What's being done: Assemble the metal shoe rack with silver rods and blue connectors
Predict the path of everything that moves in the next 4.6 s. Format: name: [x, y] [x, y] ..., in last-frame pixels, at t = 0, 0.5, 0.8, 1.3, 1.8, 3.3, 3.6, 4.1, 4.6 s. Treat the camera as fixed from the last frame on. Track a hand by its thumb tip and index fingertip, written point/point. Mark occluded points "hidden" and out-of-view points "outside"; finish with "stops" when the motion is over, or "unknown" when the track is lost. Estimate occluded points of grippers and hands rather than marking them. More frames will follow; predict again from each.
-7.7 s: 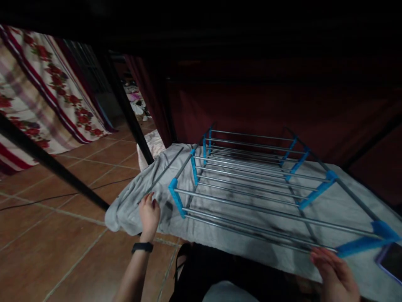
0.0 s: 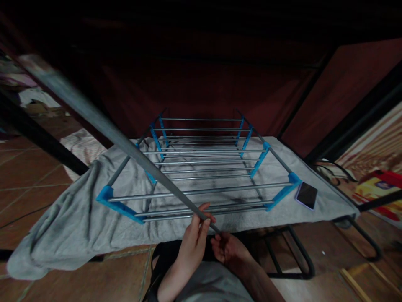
silver metal rod: [160, 176] [275, 190] [255, 217] [223, 221] [210, 223] [222, 226] [225, 225] [223, 226] [220, 227]
left hand: [208, 220]/[209, 207] [216, 228]/[223, 215] [212, 231]/[222, 217] [204, 230]/[215, 220] [198, 229]/[208, 221] [159, 238]/[166, 231] [162, 237]/[169, 231] [164, 236]/[169, 233] [155, 241]/[166, 232]
right hand: [219, 234]/[217, 238] [226, 231]/[225, 229] [232, 227]/[231, 226] [242, 221]/[242, 221] [251, 219]/[250, 217] [257, 228]/[256, 220] [256, 229]/[255, 220] unknown

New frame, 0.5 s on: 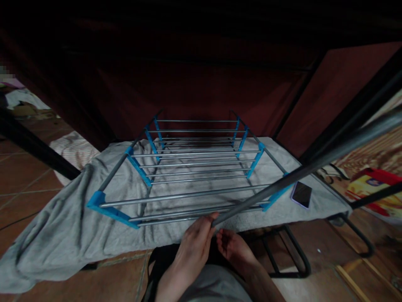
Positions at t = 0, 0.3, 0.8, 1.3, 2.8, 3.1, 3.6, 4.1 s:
silver metal rod: [270, 191] [251, 219] [220, 223] [206, 226] [218, 228] [222, 227] [220, 229] [216, 230]
left hand: [212, 231]/[219, 217] [208, 234]/[219, 220] [200, 233]/[211, 223] [195, 232]/[204, 224] [154, 243]/[162, 235] [158, 242]/[165, 235] [159, 241]/[165, 238] [150, 246]/[162, 237]
right hand: [223, 233]/[221, 232] [229, 229]/[227, 228] [239, 223]/[239, 222] [247, 220]/[246, 218] [254, 229]/[253, 220] [253, 230]/[252, 221] unknown

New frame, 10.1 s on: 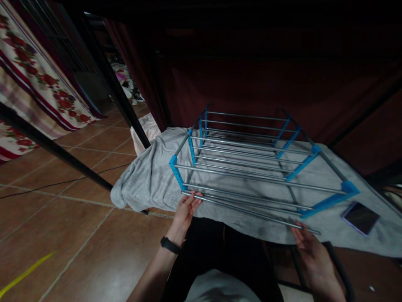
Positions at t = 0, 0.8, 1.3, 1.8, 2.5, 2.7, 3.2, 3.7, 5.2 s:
silver metal rod: [244, 211] [236, 207] [233, 207] [229, 203] [224, 198] [215, 194] [199, 175] [207, 154] [249, 212]
left hand: [194, 196]/[194, 194] [200, 203]/[199, 201] [204, 206]/[204, 202] [214, 206]/[212, 203] [226, 201]/[222, 196] [228, 199]/[226, 195] [243, 202]/[240, 193] [244, 197]/[242, 184] [224, 212]/[235, 207]
right hand: [303, 230]/[305, 228] [301, 221]/[302, 224] [298, 215]/[301, 217] [297, 212]/[299, 216] [293, 217]/[294, 218] [285, 219]/[286, 219] unknown

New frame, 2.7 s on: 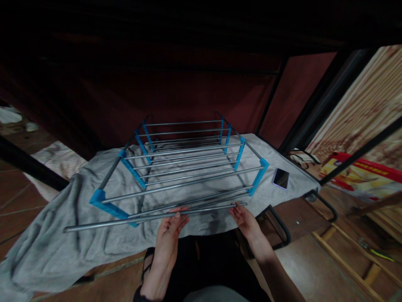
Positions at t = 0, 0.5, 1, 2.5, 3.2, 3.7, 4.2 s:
silver metal rod: [168, 215] [137, 204] [146, 176] [210, 215] [211, 214] [203, 214] [205, 215]
left hand: [180, 215]/[179, 211] [194, 212]/[191, 203] [191, 208]/[189, 194] [186, 228]/[195, 217] [163, 231]/[173, 221] [148, 236]/[156, 228] [143, 237]/[148, 232]

